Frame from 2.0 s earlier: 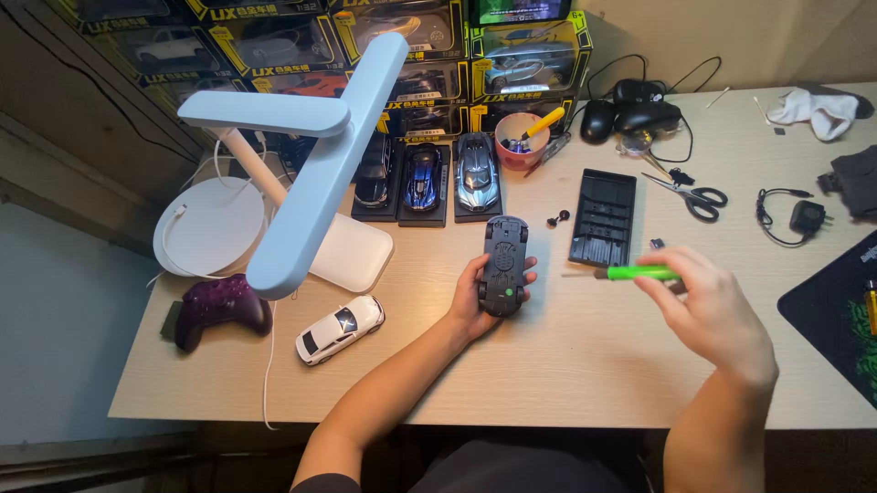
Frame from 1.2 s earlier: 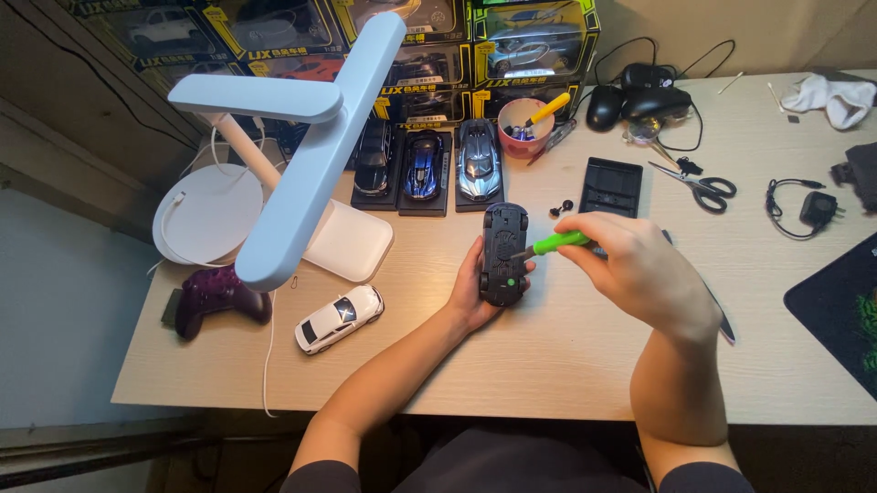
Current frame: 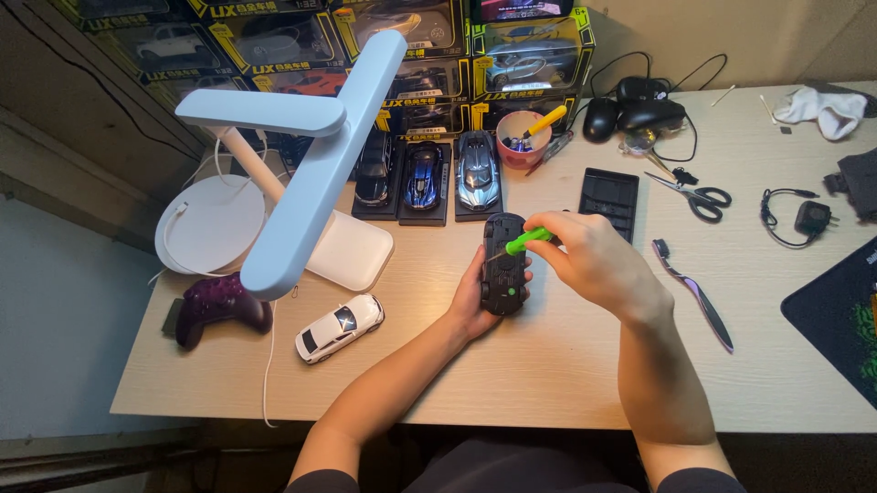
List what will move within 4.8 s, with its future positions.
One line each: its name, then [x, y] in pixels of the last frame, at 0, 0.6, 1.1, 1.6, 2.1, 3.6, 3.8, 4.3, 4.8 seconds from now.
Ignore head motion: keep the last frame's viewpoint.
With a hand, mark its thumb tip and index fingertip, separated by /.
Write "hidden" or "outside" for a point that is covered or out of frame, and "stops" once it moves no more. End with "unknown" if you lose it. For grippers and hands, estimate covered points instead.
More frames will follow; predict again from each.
right hand: [529, 239]/[523, 227] [530, 246]/[520, 237] [529, 247]/[523, 237] [510, 235]/[543, 234] [513, 230]/[535, 228] [520, 234]/[549, 232] [523, 235]/[533, 229] [512, 238]/[544, 234] [513, 245]/[525, 228]

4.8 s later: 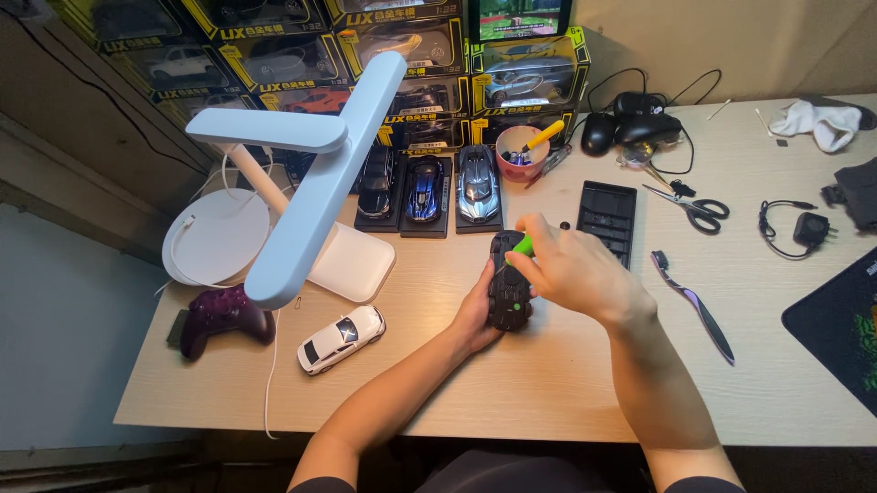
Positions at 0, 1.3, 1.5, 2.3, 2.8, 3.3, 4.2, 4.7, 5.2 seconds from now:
green-handled screwdriver: [519, 251] [519, 257] [518, 257] [517, 259] [520, 259] [524, 257] [524, 255] [527, 253] [553, 251]
right hand: [511, 256]/[524, 240] [520, 254]/[532, 249] [515, 260]/[529, 244] [518, 259]/[529, 254] [516, 259]/[536, 253] [520, 249]/[554, 248] [521, 258]/[534, 244] [519, 246]/[544, 242] [553, 245]/[560, 241]

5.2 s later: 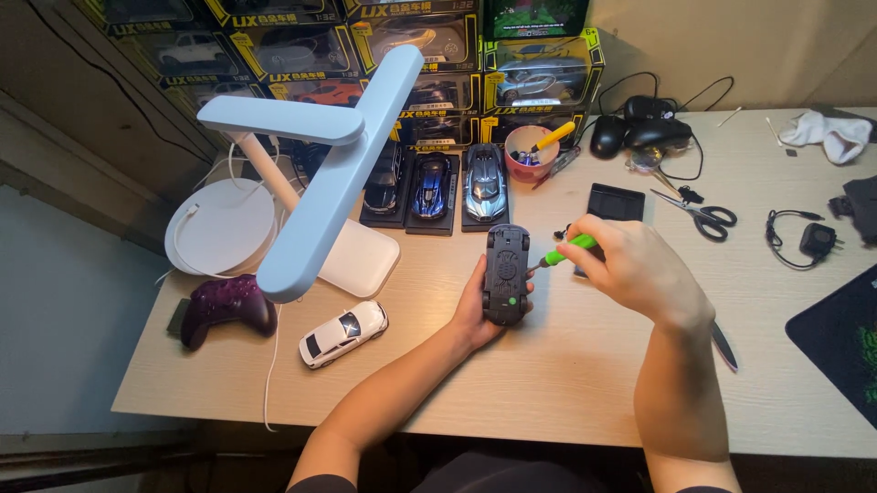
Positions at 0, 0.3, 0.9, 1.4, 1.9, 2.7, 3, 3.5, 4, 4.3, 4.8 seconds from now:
right hand: [563, 247]/[570, 243] [558, 247]/[564, 242] [552, 250]/[571, 236] [564, 242]/[578, 241] [556, 247]/[586, 246] [564, 242]/[576, 240] [559, 240]/[582, 242] [563, 248]/[572, 242] [568, 249]/[583, 242] [560, 249]/[589, 249] [566, 260]/[577, 244]

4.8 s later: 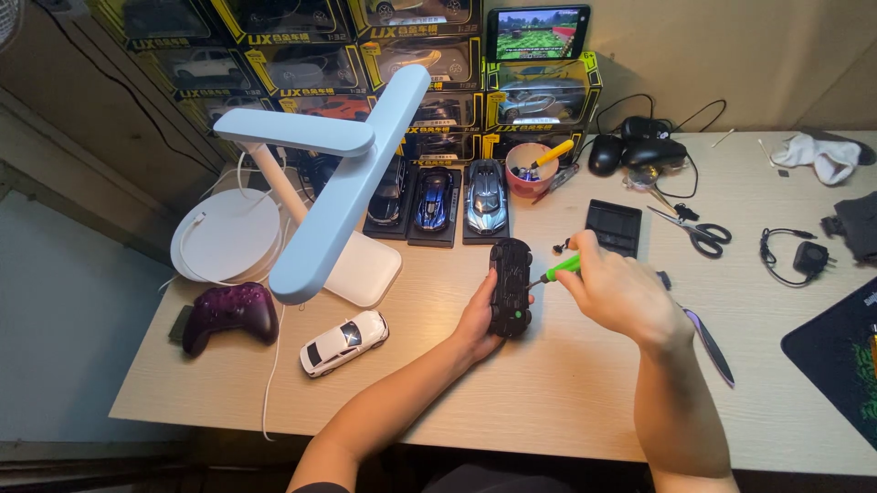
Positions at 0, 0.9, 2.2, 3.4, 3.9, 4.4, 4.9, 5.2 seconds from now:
right hand: [565, 273]/[576, 257] [570, 271]/[576, 262] [563, 272]/[584, 266] [571, 277]/[587, 267] [562, 274]/[585, 275] [558, 271]/[587, 269] [558, 277]/[577, 267] [561, 270]/[587, 267]

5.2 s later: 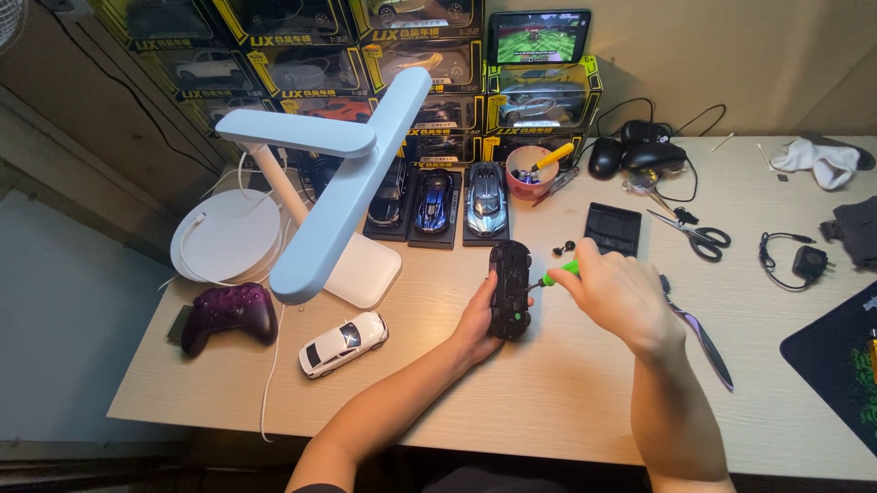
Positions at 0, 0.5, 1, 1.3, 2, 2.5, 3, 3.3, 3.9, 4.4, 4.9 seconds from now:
green-handled screwdriver: [559, 275] [559, 273] [558, 276] [559, 278] [570, 244] [562, 244] [565, 256] [564, 253] [560, 238] stops
left hand: [496, 271]/[512, 278] [497, 271]/[512, 279] [496, 272]/[512, 280] [497, 269]/[513, 278] [483, 268]/[518, 276] [488, 271]/[523, 278] [520, 293]/[518, 280] [516, 288]/[514, 279] [521, 289]/[518, 284] stops
right hand: [561, 272]/[586, 269] [562, 279]/[576, 261] [569, 280]/[576, 270] [566, 283]/[570, 274] [575, 251]/[578, 240] [571, 252]/[572, 240] [566, 261]/[582, 262] [574, 265]/[585, 244] [560, 230]/[587, 231] [562, 238]/[574, 230] [564, 233]/[593, 234]

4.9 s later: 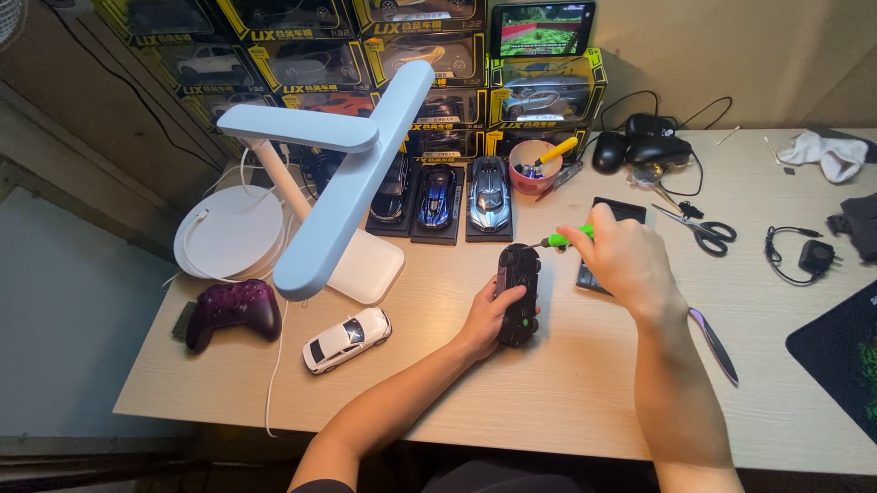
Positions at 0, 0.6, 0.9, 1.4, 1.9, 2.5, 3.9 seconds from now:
right hand: [566, 228]/[596, 229] [563, 233]/[584, 230] [561, 234]/[581, 229] [563, 237]/[578, 229] [561, 238]/[572, 227] [565, 233]/[593, 234] [560, 240]/[575, 228]

